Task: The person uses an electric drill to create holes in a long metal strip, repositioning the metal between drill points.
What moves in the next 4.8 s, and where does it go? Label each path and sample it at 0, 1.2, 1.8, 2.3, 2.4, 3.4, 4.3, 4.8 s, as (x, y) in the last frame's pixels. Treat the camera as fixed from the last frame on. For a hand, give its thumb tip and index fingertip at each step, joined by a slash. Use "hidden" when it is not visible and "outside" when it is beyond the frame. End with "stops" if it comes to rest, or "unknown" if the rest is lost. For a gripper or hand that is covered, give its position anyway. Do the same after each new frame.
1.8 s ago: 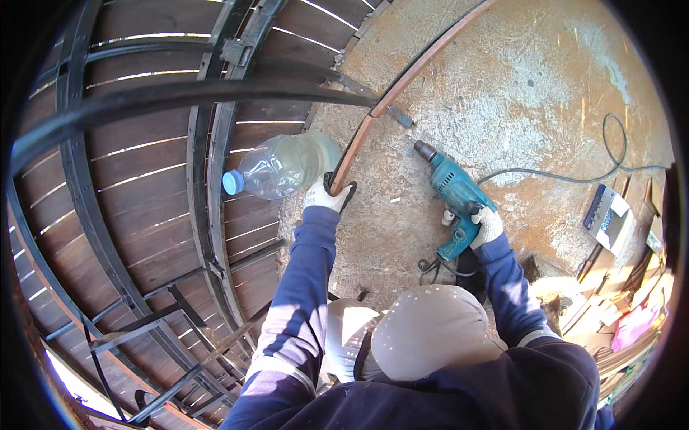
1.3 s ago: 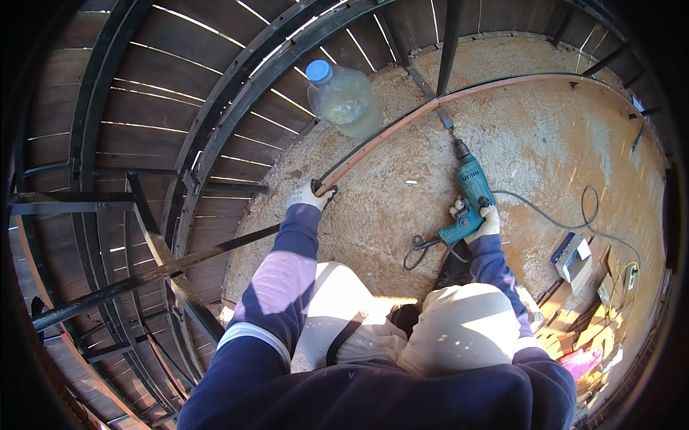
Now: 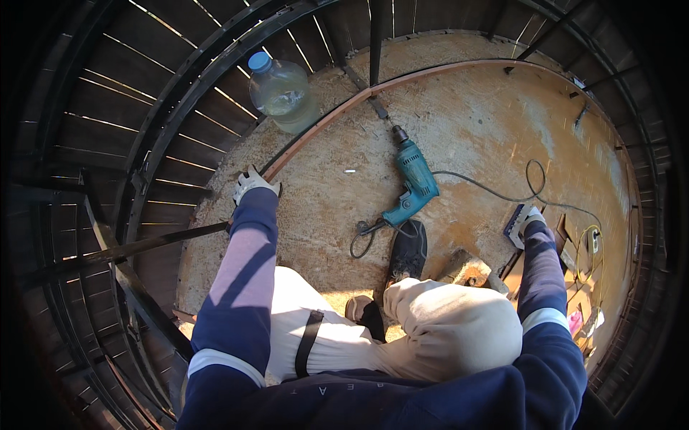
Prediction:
teal electric drill: (416, 177) (416, 177) (416, 177) (416, 177) (416, 177) (396, 185) (364, 205) (364, 205)
left hand: (269, 180)/(246, 166) (396, 247)/(388, 229) (374, 197)/(378, 192) (371, 216)/(368, 210) (367, 213)/(365, 208) (279, 156)/(287, 151) stops
right hand: (521, 226)/(521, 220) (536, 223)/(534, 222) (386, 207)/(380, 197) (391, 215)/(383, 201) (402, 193)/(401, 172) (415, 212)/(413, 184) (388, 226)/(384, 199) (387, 226)/(385, 204)

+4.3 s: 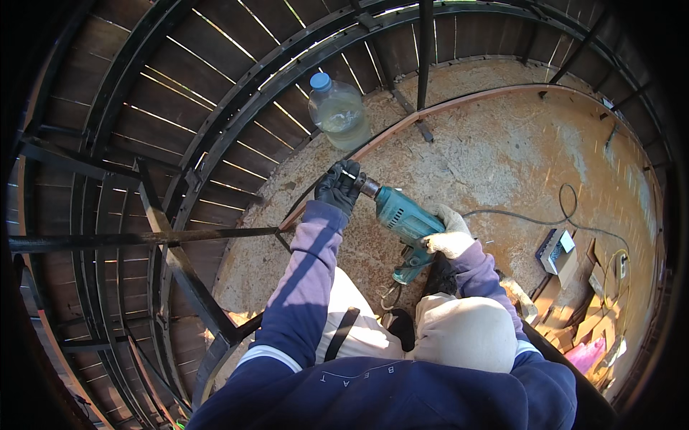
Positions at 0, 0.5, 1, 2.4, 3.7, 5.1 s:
teal electric drill: (406, 218) (408, 218) (398, 230) (385, 221) (371, 215) (387, 209)
left hand: (331, 168)/(338, 161) (331, 169)/(336, 162) (345, 182)/(347, 180) (373, 191)/(363, 203) (331, 190)/(317, 185) (336, 187)/(327, 181)
right hand: (425, 240)/(423, 216) (424, 240)/(423, 220) (410, 252)/(413, 235) (389, 251)/(396, 233) (385, 269)/(376, 246) (397, 248)/(388, 230)

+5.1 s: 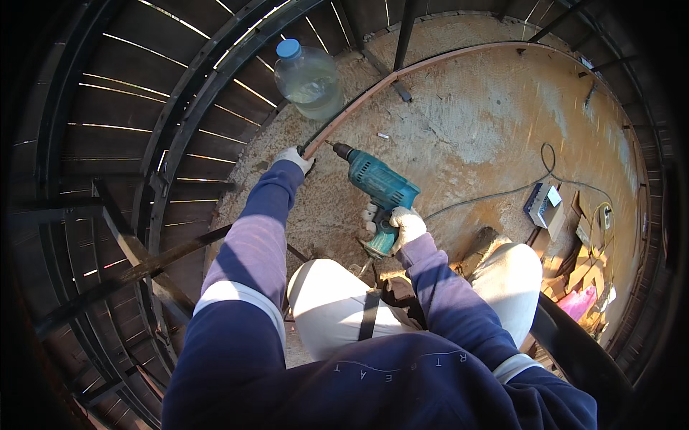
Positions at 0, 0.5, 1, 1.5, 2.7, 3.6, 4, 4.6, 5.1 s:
teal electric drill: (382, 186) (372, 197) (381, 197) (373, 200) (366, 197) (361, 206) stops
left hand: (313, 160)/(302, 155) (309, 161)/(298, 155) (304, 160)/(295, 157) (300, 159)/(290, 155) (304, 161)/(294, 158) (312, 165)/(301, 167) stops
right hand: (390, 219)/(377, 201) (388, 230)/(368, 211) (395, 231)/(378, 209) (388, 233)/(373, 209) (378, 235)/(364, 215) (372, 226)/(364, 207) (375, 220)/(364, 207) (363, 225)/(367, 210) (364, 222)/(368, 205)

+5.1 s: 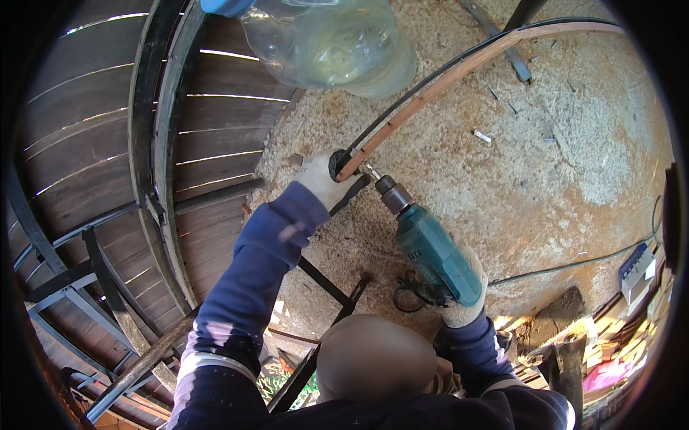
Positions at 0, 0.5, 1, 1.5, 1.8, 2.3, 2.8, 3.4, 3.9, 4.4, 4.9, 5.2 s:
teal electric drill: (434, 253) (433, 252) (436, 252) (436, 252) (435, 252) (434, 252) (434, 251) (436, 251) (429, 256) (494, 209) (572, 157) (638, 172)
left hand: (361, 178)/(350, 171) (359, 182)/(354, 173) (352, 180)/(347, 170) (351, 179)/(347, 172) (351, 179)/(348, 173) (350, 180)/(347, 172) (347, 177)/(345, 170) (355, 176)/(349, 174) (354, 174)/(349, 165) (371, 169)/(350, 162) (335, 129)/(329, 130) (437, 308)/(434, 282)
right hand: (431, 281)/(444, 244) (437, 282)/(447, 244) (434, 283)/(447, 244) (433, 283)/(452, 237) (433, 286)/(446, 241) (434, 281)/(445, 243) (441, 277)/(444, 242) (433, 284)/(443, 245) (427, 283)/(434, 251) (530, 244)/(492, 194) (639, 284)/(557, 111) (657, 269)/(604, 156)

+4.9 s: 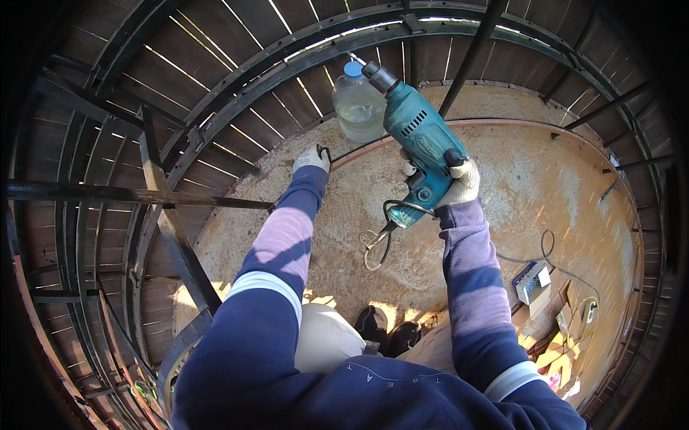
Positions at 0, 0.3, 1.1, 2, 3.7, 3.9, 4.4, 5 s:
teal electric drill: (423, 134) (455, 144) (393, 145) (387, 206) (369, 221) (372, 217) (369, 220) (364, 220)
left hand: (328, 149)/(321, 150) (371, 243)/(369, 234) (205, 271)/(161, 245) (230, 312)/(214, 270) (210, 312)/(182, 277) (209, 311)/(182, 275) (206, 310)/(179, 274) (190, 293)/(161, 247)
right hand: (453, 159)/(425, 131) (478, 173)/(446, 148) (423, 175)/(394, 145) (397, 231)/(397, 206) (382, 244)/(371, 221) (387, 235)/(372, 217) (380, 246)/(369, 222) (361, 247)/(376, 219)

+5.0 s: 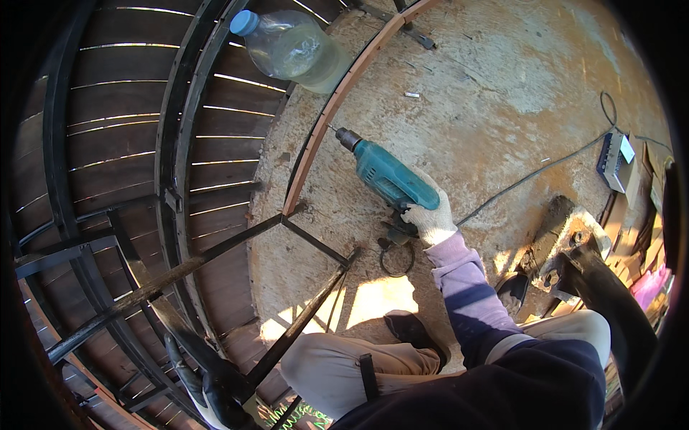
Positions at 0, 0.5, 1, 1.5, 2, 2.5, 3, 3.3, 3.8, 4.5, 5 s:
teal electric drill: (391, 177) (397, 186) (396, 187) (395, 186) (421, 166) (399, 165) (492, 243) (440, 225) (418, 220) (434, 207) (502, 208)
left hand: (211, 374)/(174, 335) (217, 377)/(178, 345) (218, 383)/(178, 362) (226, 385)/(177, 361) (226, 375)/(188, 347) (235, 336)/(201, 305) (237, 301)/(188, 281) (235, 294)/(191, 273) (232, 303)/(185, 281) (220, 303)/(174, 275) (219, 303)/(194, 271)
right hand: (404, 212)/(406, 169) (420, 217)/(401, 192) (409, 208)/(405, 188) (407, 202)/(407, 182) (437, 188)/(428, 161) (427, 180)/(409, 165) (505, 287)/(502, 223) (442, 250)/(442, 228) (424, 240)/(425, 230) (463, 204)/(472, 197) (429, 197)/(431, 178)

